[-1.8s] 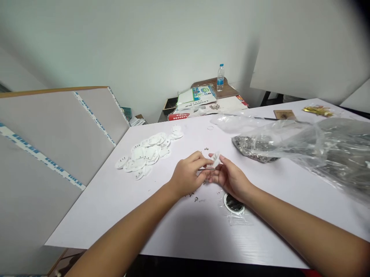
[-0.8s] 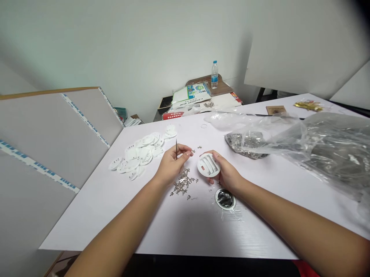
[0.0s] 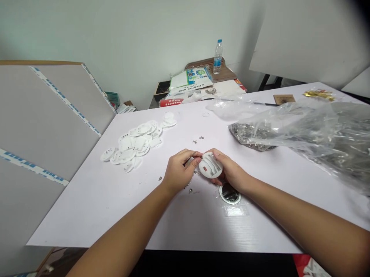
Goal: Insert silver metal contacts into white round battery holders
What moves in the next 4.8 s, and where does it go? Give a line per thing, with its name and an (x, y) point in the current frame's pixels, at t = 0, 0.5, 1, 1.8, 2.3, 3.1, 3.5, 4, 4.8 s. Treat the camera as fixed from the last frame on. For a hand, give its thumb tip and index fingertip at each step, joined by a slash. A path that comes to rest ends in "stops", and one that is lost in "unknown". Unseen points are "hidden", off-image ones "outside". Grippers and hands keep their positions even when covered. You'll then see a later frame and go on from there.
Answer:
white round battery holder: (210, 165) (211, 165) (212, 165) (213, 166) (212, 168) (211, 168) (213, 168) (213, 171) (211, 174)
small thin screwdriver: (188, 161) (185, 154) (183, 154) (187, 167) (189, 170) (190, 171) (187, 169) (184, 160) (186, 160)
left hand: (199, 159)/(202, 157) (197, 157)/(198, 157) (201, 158)/(200, 158) (201, 162)/(199, 163) (201, 166)/(200, 166) (202, 166)/(201, 167) (203, 166)/(200, 165) (206, 164)/(203, 161) (208, 167)/(202, 169)
right hand: (213, 151)/(206, 162) (211, 154)/(202, 157) (208, 166)/(204, 161) (209, 167)/(198, 156) (210, 168)/(199, 157) (209, 171)/(199, 158) (211, 169)/(200, 158) (213, 171)/(200, 154) (213, 174)/(199, 158)

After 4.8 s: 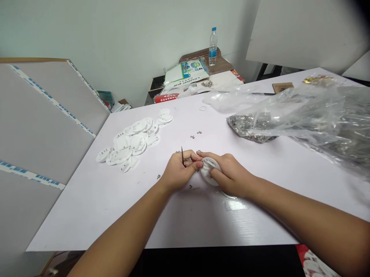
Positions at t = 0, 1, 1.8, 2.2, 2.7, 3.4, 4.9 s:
white round battery holder: (210, 169) (209, 171) (209, 171) (211, 165) (210, 162) (210, 161) (213, 163)
small thin screwdriver: (183, 156) (185, 157) (187, 157) (189, 162) (187, 159) (197, 168) (187, 154)
left hand: (206, 162)/(200, 165) (206, 164)/(199, 167) (206, 164)/(199, 167) (203, 160)/(200, 157) (203, 160)/(199, 163) (200, 159)/(200, 162) (188, 157)/(181, 165)
right hand: (211, 170)/(196, 154) (211, 171)/(196, 158) (211, 172)/(195, 161) (212, 165)/(198, 158) (211, 165)/(199, 153) (211, 164)/(199, 152) (212, 161)/(199, 154)

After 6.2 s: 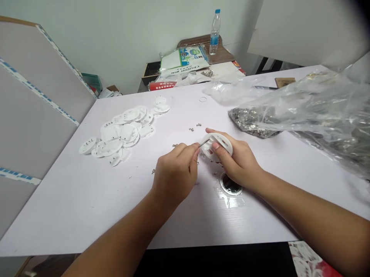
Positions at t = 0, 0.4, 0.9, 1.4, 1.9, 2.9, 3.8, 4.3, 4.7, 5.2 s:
white round battery holder: (217, 146) (214, 148) (229, 131) (215, 144) (215, 138) (219, 145) (215, 148) (213, 151) (212, 152) (215, 150)
small thin screwdriver: (202, 144) (203, 146) (194, 138) (179, 133) (183, 136) (204, 142) (204, 144) (204, 147) (203, 148) (204, 146)
left hand: (196, 153)/(199, 147) (193, 156)/(197, 152) (188, 146)/(192, 148) (178, 140)/(182, 141) (182, 142)/(187, 143) (194, 153)/(203, 147) (191, 156)/(199, 148) (191, 157)/(198, 153) (193, 156)/(201, 151) (197, 153)/(201, 154)
right hand: (214, 147)/(207, 132) (212, 149)/(204, 135) (226, 137)/(214, 123) (228, 143)/(204, 135) (228, 143)/(208, 131) (216, 140)/(215, 140) (212, 146)/(212, 144) (212, 151)/(209, 146) (211, 151)/(209, 147) (212, 146)/(212, 146)

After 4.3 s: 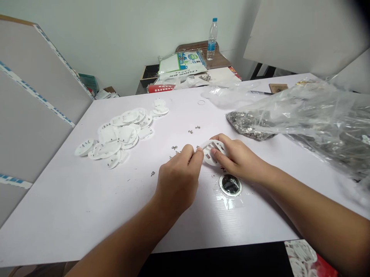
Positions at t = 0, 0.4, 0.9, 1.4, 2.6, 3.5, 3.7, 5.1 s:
white round battery holder: (213, 152) (212, 154) (215, 152) (219, 143) (222, 144) (218, 139) (217, 140) (201, 153)
small thin screwdriver: (204, 148) (204, 150) (205, 148) (197, 141) (198, 144) (188, 148) (185, 147) (187, 142)
left hand: (192, 159)/(198, 155) (194, 158)/(201, 153) (197, 154)/(201, 156) (194, 147)/(197, 148) (194, 150)/(198, 148) (187, 150)/(188, 152) (185, 149)/(186, 150) (193, 145)/(190, 145)
right hand: (212, 152)/(209, 148) (212, 153)/(209, 149) (212, 148)/(212, 148) (217, 139)/(218, 140) (219, 140)/(218, 143) (218, 139)/(218, 138) (216, 140)/(217, 140) (203, 158)/(200, 156)

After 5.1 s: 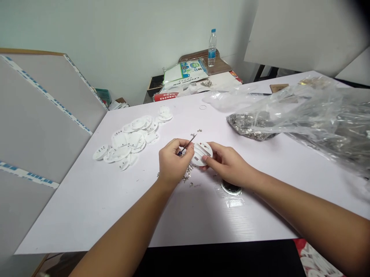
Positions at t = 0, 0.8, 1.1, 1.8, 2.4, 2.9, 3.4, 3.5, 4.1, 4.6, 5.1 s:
white round battery holder: (201, 154) (202, 155) (202, 156) (212, 155) (215, 155) stops
small thin screwdriver: (188, 144) (189, 145) (188, 145) (195, 144) (203, 155) (205, 155) (206, 155) (206, 155) (206, 155) stops
left hand: (193, 146)/(191, 147) (197, 148)/(194, 147) (198, 149)/(195, 147) (192, 147)/(194, 149) (196, 157)/(202, 157) (196, 158)/(203, 155) (196, 157)/(204, 156) (195, 157)/(204, 157) (196, 157)/(204, 156) (197, 159)/(204, 160) (196, 162)/(204, 163)
right hand: (203, 158)/(200, 156) (203, 159)/(202, 160) (205, 160)/(202, 160) (212, 162)/(204, 147) (217, 159)/(208, 150) stops

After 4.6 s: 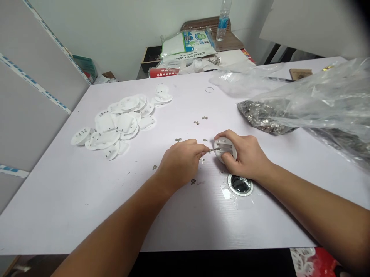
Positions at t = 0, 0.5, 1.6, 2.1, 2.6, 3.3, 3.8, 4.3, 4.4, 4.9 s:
white round battery holder: (225, 149) (224, 149) (224, 146) (221, 146) (223, 143) (227, 137) (227, 139) (223, 147) (222, 148) (219, 149)
small thin screwdriver: (213, 150) (213, 151) (203, 146) (201, 143) (192, 153) (201, 151) (196, 138) (198, 142) (198, 140) (196, 136)
left hand: (201, 152)/(209, 154) (200, 155)/(208, 157) (214, 153)/(213, 149) (216, 155)/(210, 153) (212, 153)/(212, 149) (203, 161)/(204, 160) (200, 144)/(199, 147) (206, 151)/(204, 152) (206, 151)/(204, 151) (206, 145)/(206, 144)
right hand: (226, 154)/(217, 143) (226, 154)/(216, 142) (229, 132)/(213, 138) (225, 143)/(220, 149) (223, 143)/(221, 149) (217, 152)/(223, 125) (217, 158)/(224, 126) (214, 163)/(216, 136) (214, 163)/(215, 137) (213, 161)/(211, 137)

